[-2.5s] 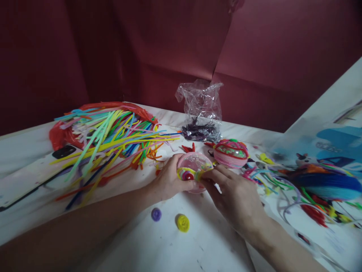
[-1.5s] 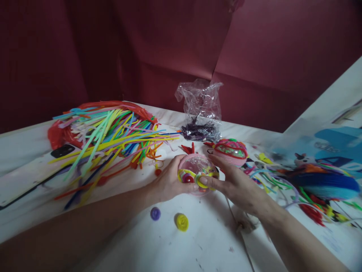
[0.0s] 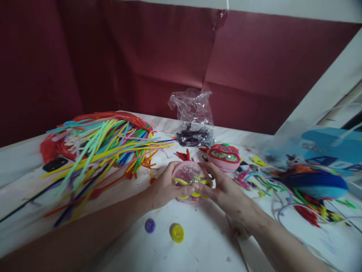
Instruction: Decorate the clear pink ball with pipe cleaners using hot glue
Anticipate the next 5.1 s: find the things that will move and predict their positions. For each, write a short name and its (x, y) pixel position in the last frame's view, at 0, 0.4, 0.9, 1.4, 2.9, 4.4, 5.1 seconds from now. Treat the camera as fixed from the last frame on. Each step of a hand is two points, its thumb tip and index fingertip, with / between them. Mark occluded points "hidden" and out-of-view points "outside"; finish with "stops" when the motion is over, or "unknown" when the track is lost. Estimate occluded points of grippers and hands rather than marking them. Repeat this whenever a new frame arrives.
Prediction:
left hand: (196, 188)/(187, 166) (193, 189)/(186, 165) (192, 188)/(185, 166) (194, 178)/(185, 170) (198, 182)/(191, 167) (185, 179)/(187, 158) (188, 188)/(192, 165)
right hand: (193, 184)/(196, 166) (192, 192)/(193, 164) (191, 189)/(194, 163) (195, 174)/(192, 166) (192, 182)/(193, 167) (206, 183)/(198, 163) (207, 193)/(194, 164)

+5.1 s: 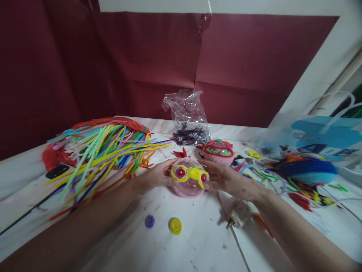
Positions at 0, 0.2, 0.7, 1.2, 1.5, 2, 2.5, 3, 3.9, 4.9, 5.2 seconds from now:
left hand: (182, 183)/(187, 162) (181, 181)/(188, 163) (179, 180)/(185, 161) (177, 176)/(183, 162) (175, 178)/(181, 160) (175, 188)/(181, 158) (180, 171)/(185, 167) (182, 189)/(182, 160) (183, 192)/(188, 164) stops
right hand: (200, 187)/(189, 162) (199, 189)/(189, 162) (198, 187)/(190, 163) (202, 190)/(191, 163) (203, 190)/(193, 162) (201, 191)/(192, 163) (199, 178)/(190, 166) (201, 190)/(191, 167) (192, 186)/(187, 170) (221, 152)/(228, 139) (230, 154)/(229, 147)

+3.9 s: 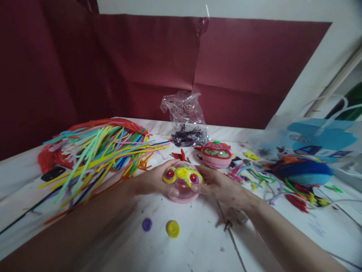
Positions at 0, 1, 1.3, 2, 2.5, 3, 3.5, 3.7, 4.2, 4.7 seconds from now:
pink striped pipe cleaner ball with bow: (216, 154) (216, 154) (220, 159) (223, 156) (224, 155) (227, 153) (227, 150) (227, 150) (226, 156) (225, 158)
right hand: (189, 189)/(185, 172) (219, 154)/(225, 141) (228, 156)/(227, 149) (230, 147)/(226, 144) (230, 152)/(229, 145) (230, 150)/(229, 148) (233, 151)/(230, 150) (233, 153)/(232, 147) (242, 159)/(238, 148) (241, 159)/(239, 153)

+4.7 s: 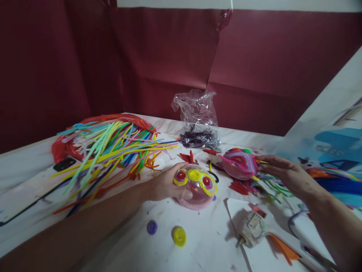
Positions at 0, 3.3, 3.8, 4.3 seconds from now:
pink striped pipe cleaner ball with bow: (239, 164) (227, 142) (228, 143) (231, 144)
right hand: (257, 167)/(254, 160) (233, 136)/(231, 138) (235, 139)/(233, 142) (238, 139)/(236, 142)

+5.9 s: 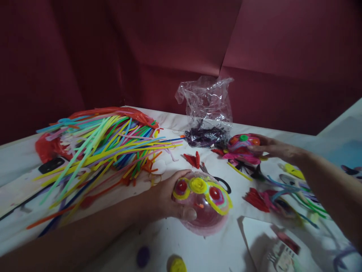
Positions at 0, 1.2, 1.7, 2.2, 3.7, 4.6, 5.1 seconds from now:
clear pink ball with yellow pipe cleaner eyes: (201, 202) (202, 203) (202, 204) (202, 208) (205, 220) (206, 215) (207, 215)
bunch of green, white and lilac pipe cleaner scraps: (294, 196) (294, 196) (294, 196) (294, 196) (294, 196) (301, 201) (300, 198)
left hand: (197, 221)/(196, 175) (195, 220)/(197, 174) (197, 218)/(197, 175) (200, 227)/(198, 176) (206, 224)/(206, 184) (198, 209)/(200, 180) (198, 204)/(198, 180)

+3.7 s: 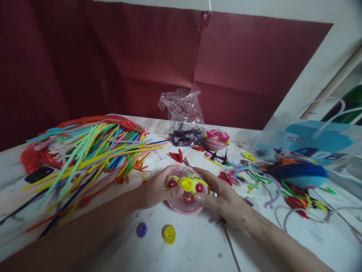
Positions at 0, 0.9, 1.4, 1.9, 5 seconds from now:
bunch of green, white and lilac pipe cleaner scraps: (257, 178) (252, 176) (252, 175) hidden (268, 175)
left hand: (185, 189)/(186, 169) (180, 183)/(182, 168) (180, 180)/(181, 168) (178, 171)/(176, 164) (159, 164)/(159, 172)
right hand: (193, 193)/(190, 169) (248, 175)/(251, 177) (242, 179)/(246, 180) unknown

